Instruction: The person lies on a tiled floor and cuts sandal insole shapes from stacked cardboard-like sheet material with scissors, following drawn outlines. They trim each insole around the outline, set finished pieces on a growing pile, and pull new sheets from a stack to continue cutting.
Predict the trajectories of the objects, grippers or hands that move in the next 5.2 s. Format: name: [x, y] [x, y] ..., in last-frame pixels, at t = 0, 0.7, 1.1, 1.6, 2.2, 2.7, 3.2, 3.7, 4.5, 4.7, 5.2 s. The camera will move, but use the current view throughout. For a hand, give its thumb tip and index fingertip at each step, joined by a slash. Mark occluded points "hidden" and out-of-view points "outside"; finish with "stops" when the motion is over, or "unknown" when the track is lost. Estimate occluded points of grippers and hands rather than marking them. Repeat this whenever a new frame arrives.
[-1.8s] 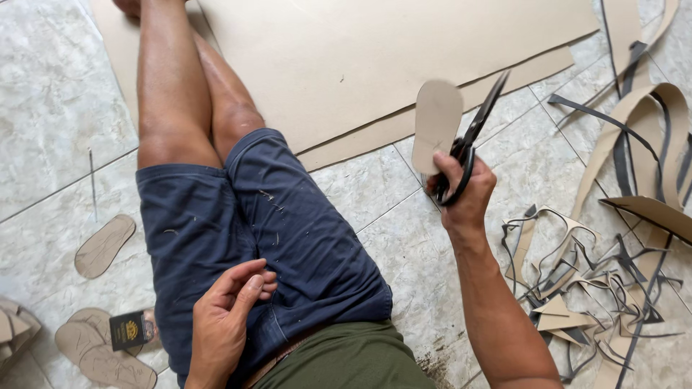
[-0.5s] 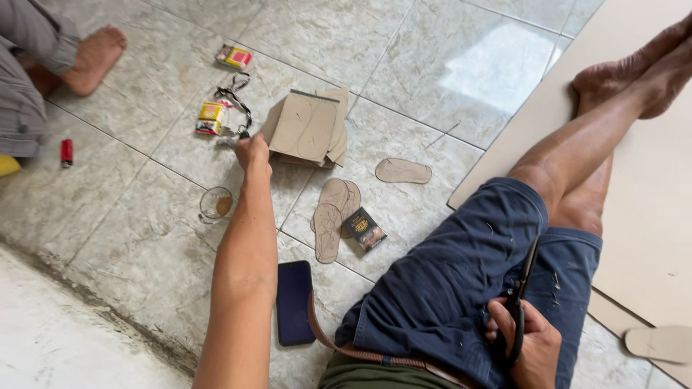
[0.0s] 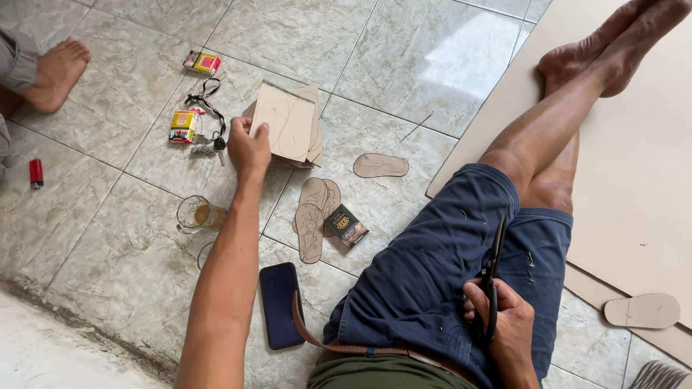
black scissors: [489, 283] [509, 318] [515, 328] [507, 337] [497, 343] [502, 354] [498, 349] [509, 335] [504, 355] stops
cardboard sheet with two insole outlines: [282, 123] [483, 198] [498, 205] [497, 215] [488, 230] [495, 260] [487, 268] [506, 287] [505, 315] [497, 317] [483, 330]
left hand: [267, 116]/[251, 114] [496, 257]/[485, 265] [507, 266]/[497, 273] [504, 274]/[494, 283] [490, 266]/[482, 282] [493, 294]/[485, 311] [480, 279]/[474, 295] [505, 286]/[505, 287] [508, 299]/[507, 304] [506, 304]/[501, 314] [505, 312]/[499, 326]
right hand: [469, 287]/[468, 286] [514, 344]/[477, 307] [527, 357]/[478, 304] [496, 365]/[477, 327] [474, 356]/[481, 355] [474, 346]/[476, 337] [485, 369]/[475, 362] [483, 345]/[485, 332] [486, 359]/[486, 352] [482, 361]/[484, 349] [488, 367]/[484, 342]

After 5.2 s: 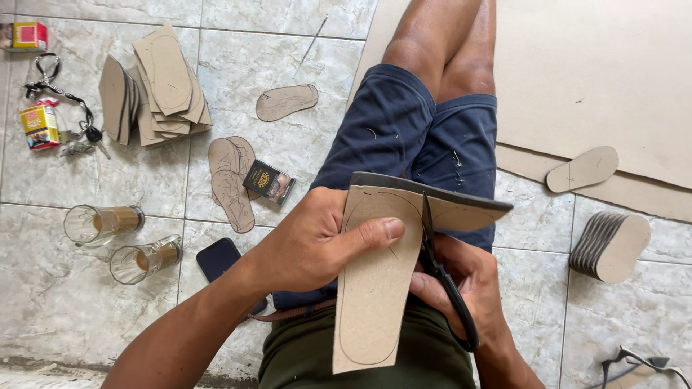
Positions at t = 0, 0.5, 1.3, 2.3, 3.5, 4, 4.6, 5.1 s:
black scissors: [431, 263] [431, 271] [439, 258] [433, 267] [425, 274] [421, 279] [425, 282] [427, 286]
cardboard sheet with two insole outlines: [394, 249] [376, 266] [364, 230] [343, 228] [336, 183] [338, 187] [363, 195] [368, 215]
left hand: [396, 228]/[400, 242] [393, 246]/[393, 258] [394, 223]/[408, 236] [381, 234]/[391, 229] [353, 200]/[356, 193] [353, 201]/[353, 208] [354, 201]/[363, 185] [360, 215]/[372, 203]
right hand: [414, 280]/[411, 254] [405, 286]/[409, 266] [421, 282]/[415, 235] [426, 302]/[412, 267] [416, 319]/[400, 281] [412, 324]/[400, 283] [411, 319]/[405, 281] [397, 300]/[400, 285]

